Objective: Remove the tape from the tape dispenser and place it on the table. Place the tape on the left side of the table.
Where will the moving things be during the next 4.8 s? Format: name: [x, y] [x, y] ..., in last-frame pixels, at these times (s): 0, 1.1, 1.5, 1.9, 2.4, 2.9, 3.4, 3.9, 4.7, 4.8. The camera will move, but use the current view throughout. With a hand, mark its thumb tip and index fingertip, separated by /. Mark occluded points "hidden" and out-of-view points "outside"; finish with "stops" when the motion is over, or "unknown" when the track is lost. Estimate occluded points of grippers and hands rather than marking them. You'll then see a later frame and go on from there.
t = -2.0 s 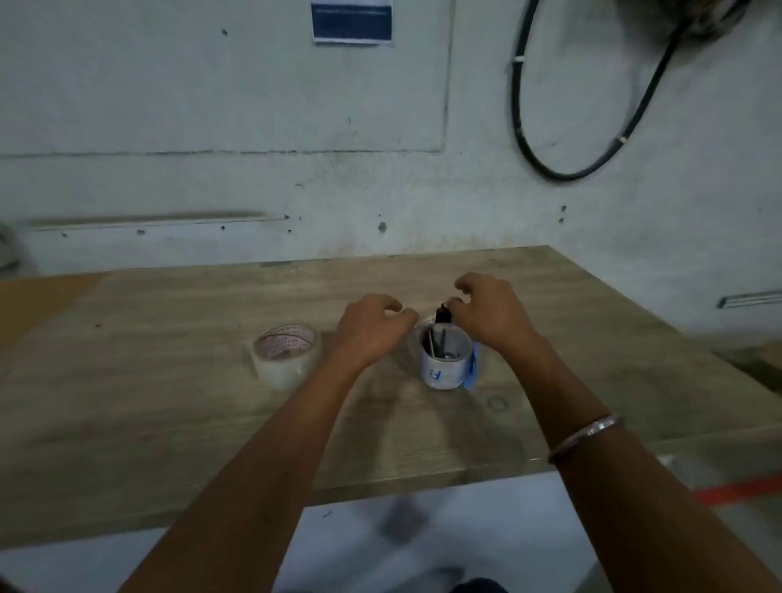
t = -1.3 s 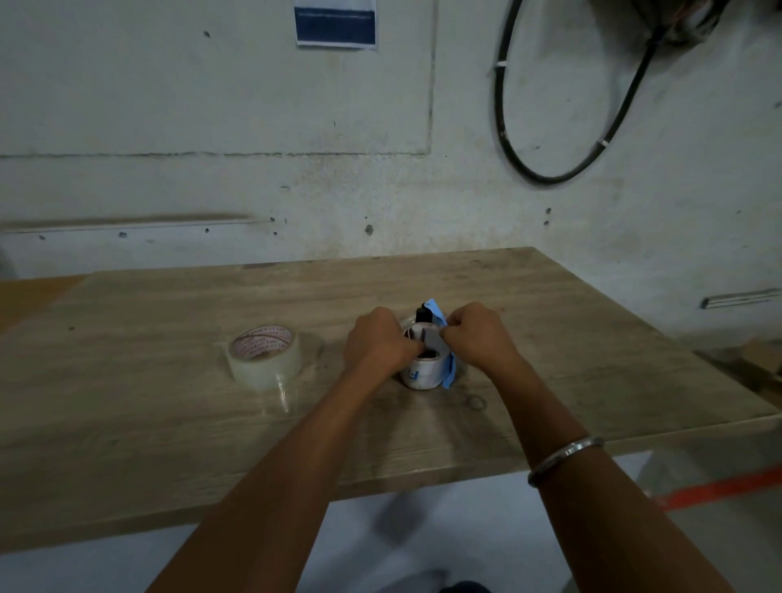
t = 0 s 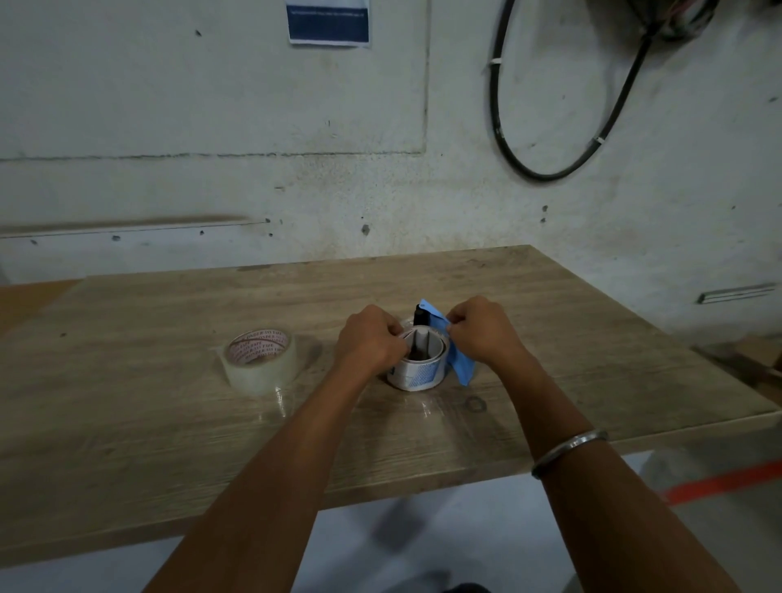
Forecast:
white and blue printed tape roll: [418, 362] [414, 361] [419, 354] [415, 334] [387, 304] [338, 294] [239, 280] [89, 304] outside outside
left hand: [396, 346]/[403, 341] [432, 370]/[404, 313] [437, 359]/[413, 298] [433, 334]/[401, 278] [417, 314]/[370, 256] [318, 276]/[287, 250] [159, 315]/[107, 276] [13, 358]/outside outside outside
right hand: [456, 330]/[454, 333] [456, 330]/[450, 331] [462, 332]/[455, 333] [455, 331]/[452, 335] [412, 313]/[415, 256] [326, 320]/[350, 265] [225, 306]/[259, 265] [62, 331]/[110, 283] outside/[1, 340] outside/[4, 331]

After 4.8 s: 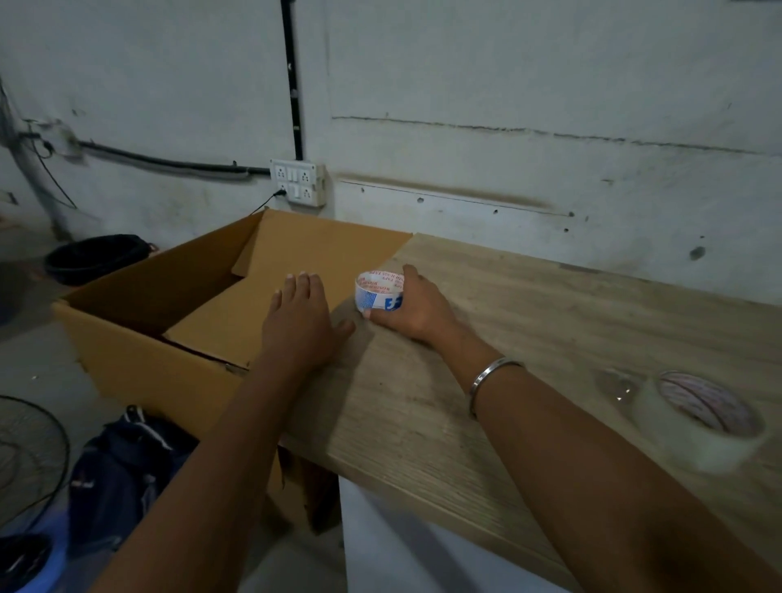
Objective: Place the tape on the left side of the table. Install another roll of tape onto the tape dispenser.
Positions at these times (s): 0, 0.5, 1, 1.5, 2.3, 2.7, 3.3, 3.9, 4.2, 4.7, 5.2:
clear tape roll: [698, 421] [698, 421] [698, 421] [731, 444] outside outside outside outside outside outside outside
left hand: [350, 317]/[309, 269] [411, 316]/[366, 261] [596, 341]/[543, 270] outside/[759, 432] outside outside outside outside outside outside outside
right hand: [364, 313]/[402, 274] [431, 308]/[474, 244] [636, 338]/[693, 260] outside outside outside outside outside outside outside outside

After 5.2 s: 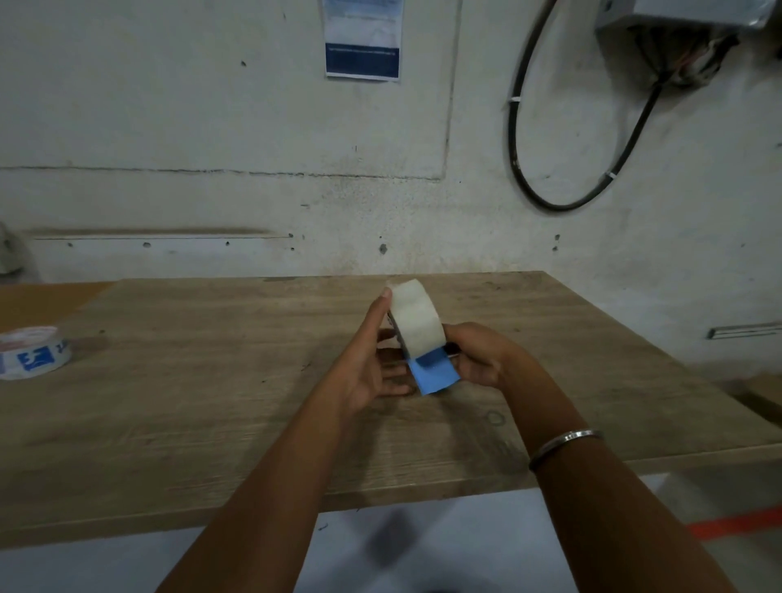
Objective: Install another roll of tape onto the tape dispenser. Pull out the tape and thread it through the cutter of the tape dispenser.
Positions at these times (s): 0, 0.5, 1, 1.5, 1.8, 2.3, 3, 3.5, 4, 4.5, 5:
clear tape roll: [417, 319] [426, 339] [424, 337] [420, 347] [424, 355] [438, 363] [440, 370] [435, 365] [444, 367] [435, 368] [438, 375]
blue tape dispenser: [429, 363] [424, 376] [420, 366] [422, 375] [427, 381] [424, 383] [420, 379] [418, 379] [417, 375] [414, 380] [410, 377]
left hand: [397, 295]/[410, 335] [422, 334]/[409, 336] [422, 363]/[385, 329] [429, 350]/[392, 310] [414, 331]/[409, 326] [425, 322]/[417, 331] [396, 327]/[391, 340] [376, 323]/[378, 335] [384, 334]/[379, 341] [370, 327]/[373, 345] [366, 333]/[371, 343]
right hand: [423, 333]/[418, 341] [426, 353]/[414, 351] [424, 347]/[417, 348] [426, 358]/[422, 360] [430, 364]/[428, 367] [437, 328]/[426, 335] [444, 337]/[454, 350] [423, 317]/[432, 331] [434, 344]/[439, 335] [419, 329]/[438, 340] [426, 322]/[431, 336]

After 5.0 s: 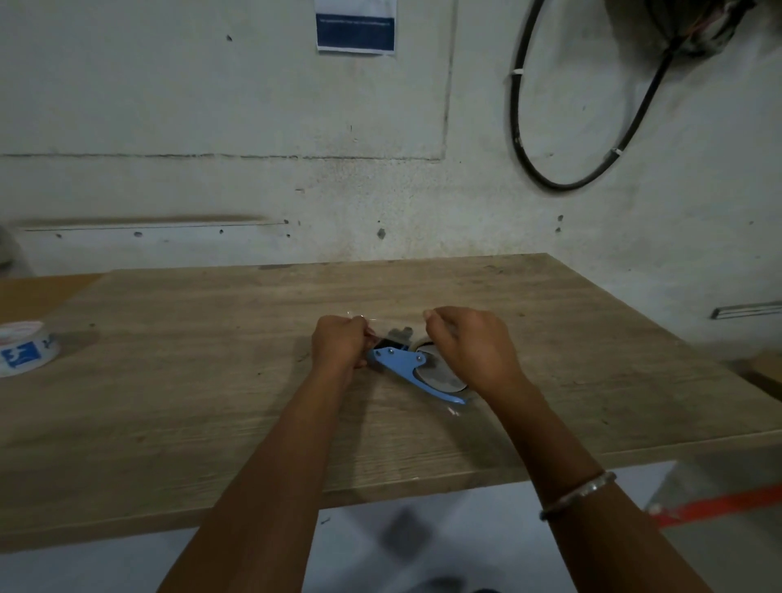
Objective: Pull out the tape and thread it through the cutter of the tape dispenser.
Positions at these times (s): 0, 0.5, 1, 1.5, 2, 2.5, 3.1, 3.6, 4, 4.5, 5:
clear tape roll: [442, 363] [440, 360] [451, 373] [455, 375] [466, 381] [465, 385] [468, 386] [471, 381] [462, 382] [461, 377] [452, 371]
blue tape dispenser: [413, 367] [418, 364] [419, 374] [420, 359] [429, 357] [432, 356] [434, 353] [438, 351] [429, 357] [428, 354] [421, 346]
left hand: [366, 321]/[372, 332] [360, 316]/[370, 330] [383, 292]/[383, 325] [414, 250]/[405, 301] [446, 246]/[404, 297] [470, 258]/[411, 291] [452, 247]/[419, 283] [423, 253]/[422, 275] [407, 260]/[413, 286] [400, 258]/[408, 284] [402, 255]/[386, 310]
right hand: [428, 309]/[434, 323] [455, 324]/[449, 318] [438, 355]/[440, 337] [441, 332]/[439, 329] [442, 325]/[441, 334] [446, 326]/[448, 333] [444, 325]/[451, 332] [447, 329]/[446, 334] [433, 333]/[437, 331] [444, 318]/[436, 332] [437, 314]/[440, 320]

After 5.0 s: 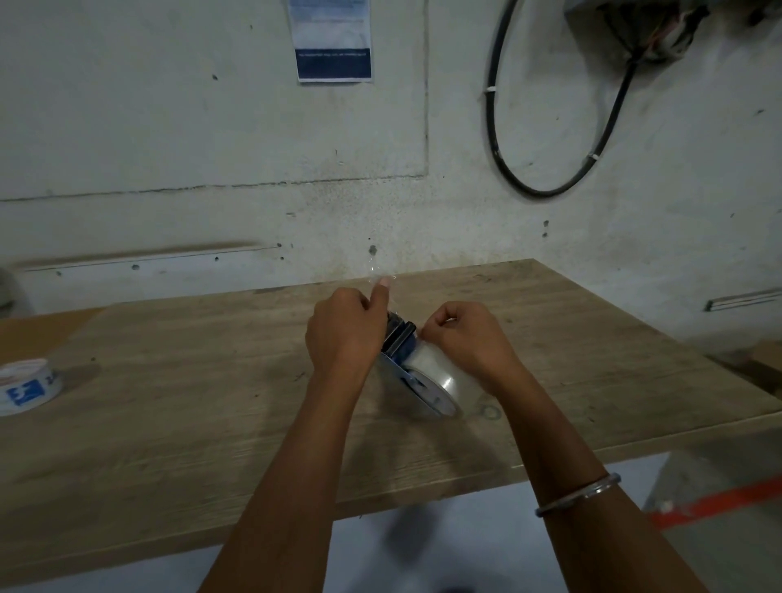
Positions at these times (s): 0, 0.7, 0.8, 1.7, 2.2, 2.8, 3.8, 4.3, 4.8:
left hand: [381, 273]/[371, 326] [383, 282]/[381, 309] [384, 282]/[381, 306] [375, 291]/[380, 311] [377, 292]/[381, 311] [363, 305]/[378, 315] [349, 313]/[368, 319] [351, 306]/[368, 314] [341, 305]/[355, 317]
right hand: [420, 326]/[424, 332] [424, 329]/[428, 335] [425, 330]/[426, 335] [422, 333]/[426, 331] [426, 338]/[427, 332] [421, 339]/[421, 332] [406, 343]/[410, 343] [417, 345]/[418, 345] [401, 346]/[400, 351]

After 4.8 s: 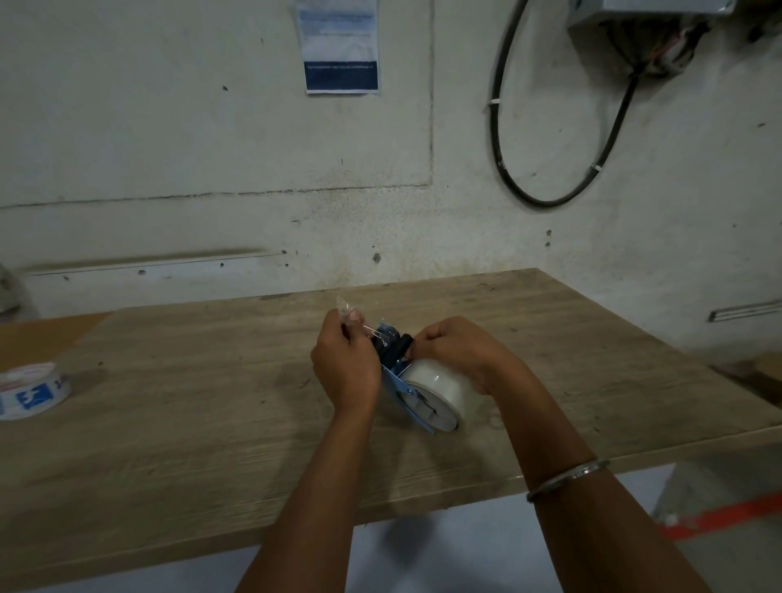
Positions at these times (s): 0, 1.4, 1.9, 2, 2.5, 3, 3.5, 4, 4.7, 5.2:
clear tape roll: [436, 395] [430, 402] [425, 400] [427, 400] [429, 396] [431, 397] [443, 391] [437, 405] [469, 375] [457, 394]
blue tape dispenser: [402, 373] [396, 374] [394, 373] [394, 373] [394, 372] [394, 371] [405, 368] [409, 363] [447, 344] [437, 360]
left hand: [349, 313]/[363, 325] [351, 307]/[359, 327] [345, 306]/[357, 325] [348, 304]/[361, 322] [341, 304]/[357, 315] [339, 315]/[354, 320] [350, 296]/[370, 313] [361, 287]/[375, 311] [339, 340]/[350, 340] [391, 358]/[401, 360]
right hand: [408, 354]/[407, 359] [371, 361]/[386, 338] [384, 367]/[385, 339] [387, 364]/[384, 332] [392, 365]/[399, 327] [392, 366]/[410, 350] [442, 343]/[419, 354] [431, 377]/[418, 380] [464, 349]/[447, 339] [438, 352]/[456, 330]

